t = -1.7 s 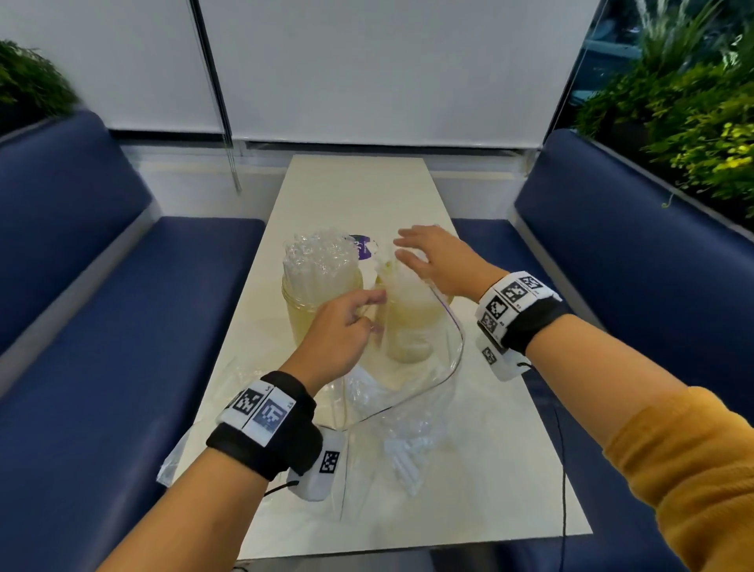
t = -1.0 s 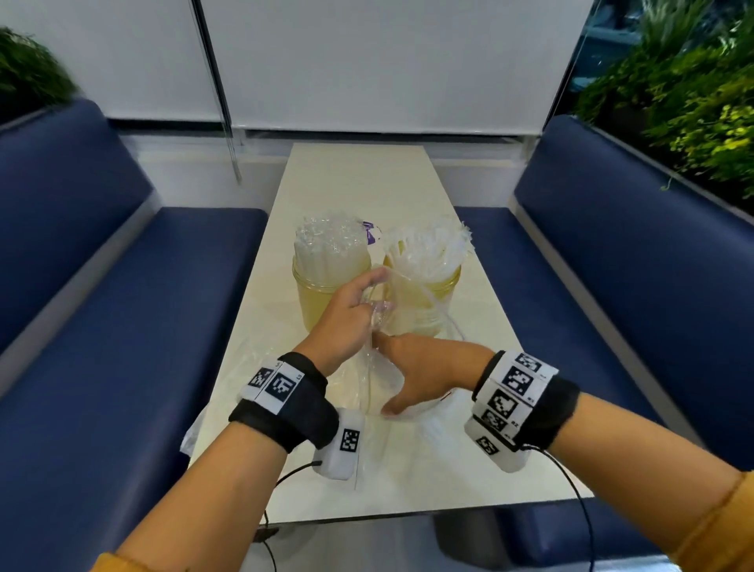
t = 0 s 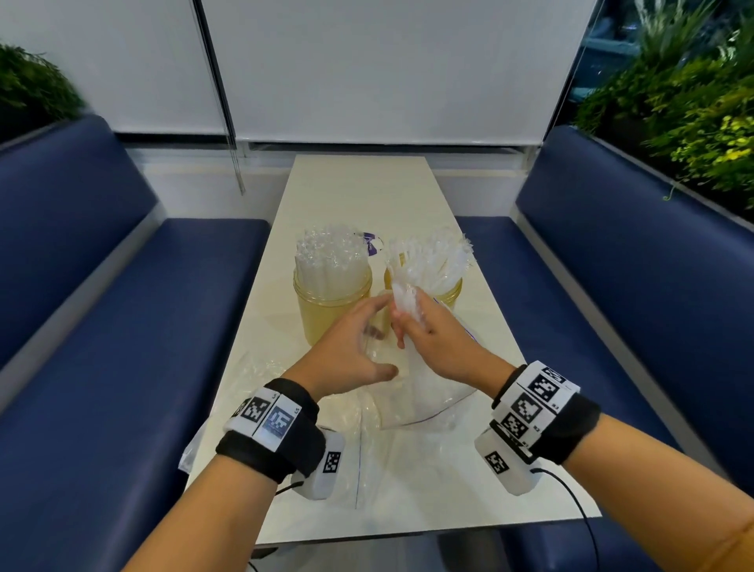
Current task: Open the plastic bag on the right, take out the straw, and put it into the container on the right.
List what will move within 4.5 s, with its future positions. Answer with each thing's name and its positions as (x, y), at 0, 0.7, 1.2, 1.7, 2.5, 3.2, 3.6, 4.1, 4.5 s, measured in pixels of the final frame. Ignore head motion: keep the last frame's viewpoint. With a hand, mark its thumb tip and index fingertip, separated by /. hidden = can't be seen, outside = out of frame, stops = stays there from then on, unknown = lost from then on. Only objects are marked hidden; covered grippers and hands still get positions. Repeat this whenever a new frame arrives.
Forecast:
clear plastic zip bag: (418, 375) (418, 392) (408, 383) (403, 385) (407, 379) (407, 379) (401, 373) (402, 370) (409, 373)
bundle of wrapped straws: (412, 330) (400, 284) (461, 127) (432, 210) (437, 232) (424, 254) hidden hidden hidden
left hand: (400, 370)/(401, 296) (411, 321)/(408, 296) (398, 337)/(390, 318) (384, 325)/(382, 314) (387, 319)/(391, 308) (384, 319)/(388, 308) (382, 312)/(383, 301) (379, 312)/(385, 299) (384, 324)/(400, 292)
right hand: (394, 307)/(393, 322) (365, 280)/(374, 287) (436, 87)/(438, 105) (415, 197)/(416, 193) (404, 229)/(444, 193) (424, 206)/(424, 221) (387, 203)/(404, 221) (423, 220)/(429, 223) (428, 240)/(433, 232)

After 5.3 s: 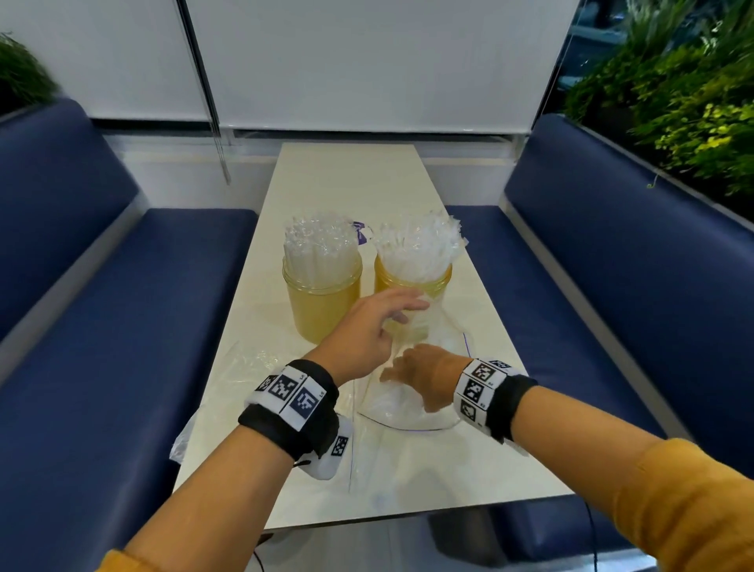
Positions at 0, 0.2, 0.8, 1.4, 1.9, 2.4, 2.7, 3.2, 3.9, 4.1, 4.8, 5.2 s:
clear plastic zip bag: (415, 366) (415, 367) (422, 350) (413, 374) (414, 357) (420, 358) (419, 357) (419, 361) (415, 360) (419, 361) (419, 365) (419, 369)
bundle of wrapped straws: (406, 395) (419, 382) (439, 346) (438, 204) (442, 157) (428, 206) (431, 205) (424, 226) hidden hidden hidden hidden
left hand: (382, 334)/(426, 306) (384, 324)/(409, 307) (346, 364)/(362, 338) (351, 358)/(367, 346) (356, 363)/(372, 345) (369, 364)/(378, 347) (370, 363)/(383, 345) (372, 363)/(381, 346) (367, 361)/(375, 344) (372, 363)/(379, 346) (378, 358)/(377, 343) (367, 350)/(360, 359)
right hand: (425, 402)/(382, 371) (408, 401)/(389, 379) (415, 355)/(413, 350) (389, 214)/(392, 206) (422, 144)/(425, 141) (399, 215)/(414, 206) (404, 173)/(458, 109) (411, 180)/(410, 170) (391, 238)/(406, 201) (391, 232)/(404, 222) (409, 216)/(412, 197) (489, 327)/(495, 331)

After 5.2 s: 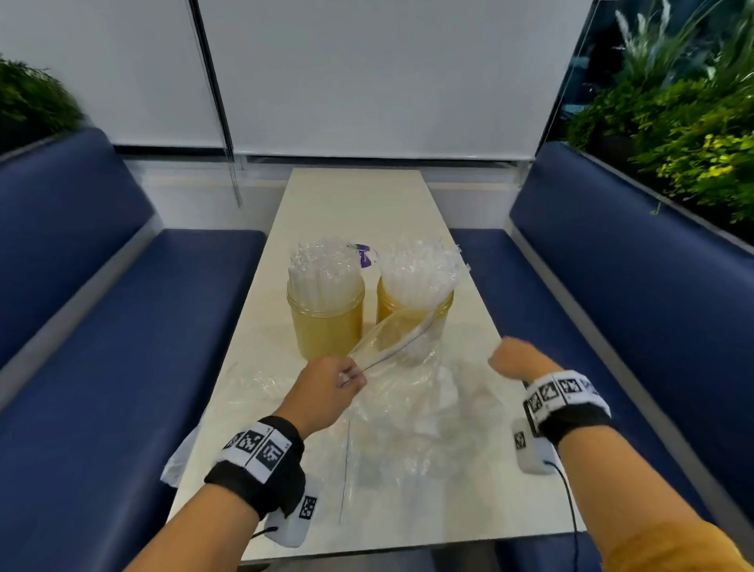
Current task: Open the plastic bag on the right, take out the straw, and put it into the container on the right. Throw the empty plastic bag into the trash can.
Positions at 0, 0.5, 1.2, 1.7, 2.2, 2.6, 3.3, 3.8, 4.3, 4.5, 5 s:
clear plastic zip bag: (418, 395) (394, 376) (260, 373) (275, 421) (279, 441) (295, 413) (312, 438) (278, 416) hidden hidden hidden
empty clear plastic bag: (259, 415) (259, 415) (259, 415) (259, 415) (255, 470) (270, 459) (289, 458) (248, 433) hidden hidden hidden
left hand: (366, 375)/(360, 384) (349, 384)/(342, 373) (183, 375)/(190, 407) (203, 401)/(193, 401) (213, 452)/(205, 442) (219, 422)/(231, 388) (251, 424)/(259, 395) (223, 365)/(230, 370) unknown
right hand: (491, 353)/(498, 357) (482, 345)/(477, 340) (328, 394)/(345, 403) (342, 457)/(369, 450) (324, 447)/(335, 432) (348, 425)/(346, 409) (395, 469)/(361, 413) (321, 436)/(327, 425) unknown

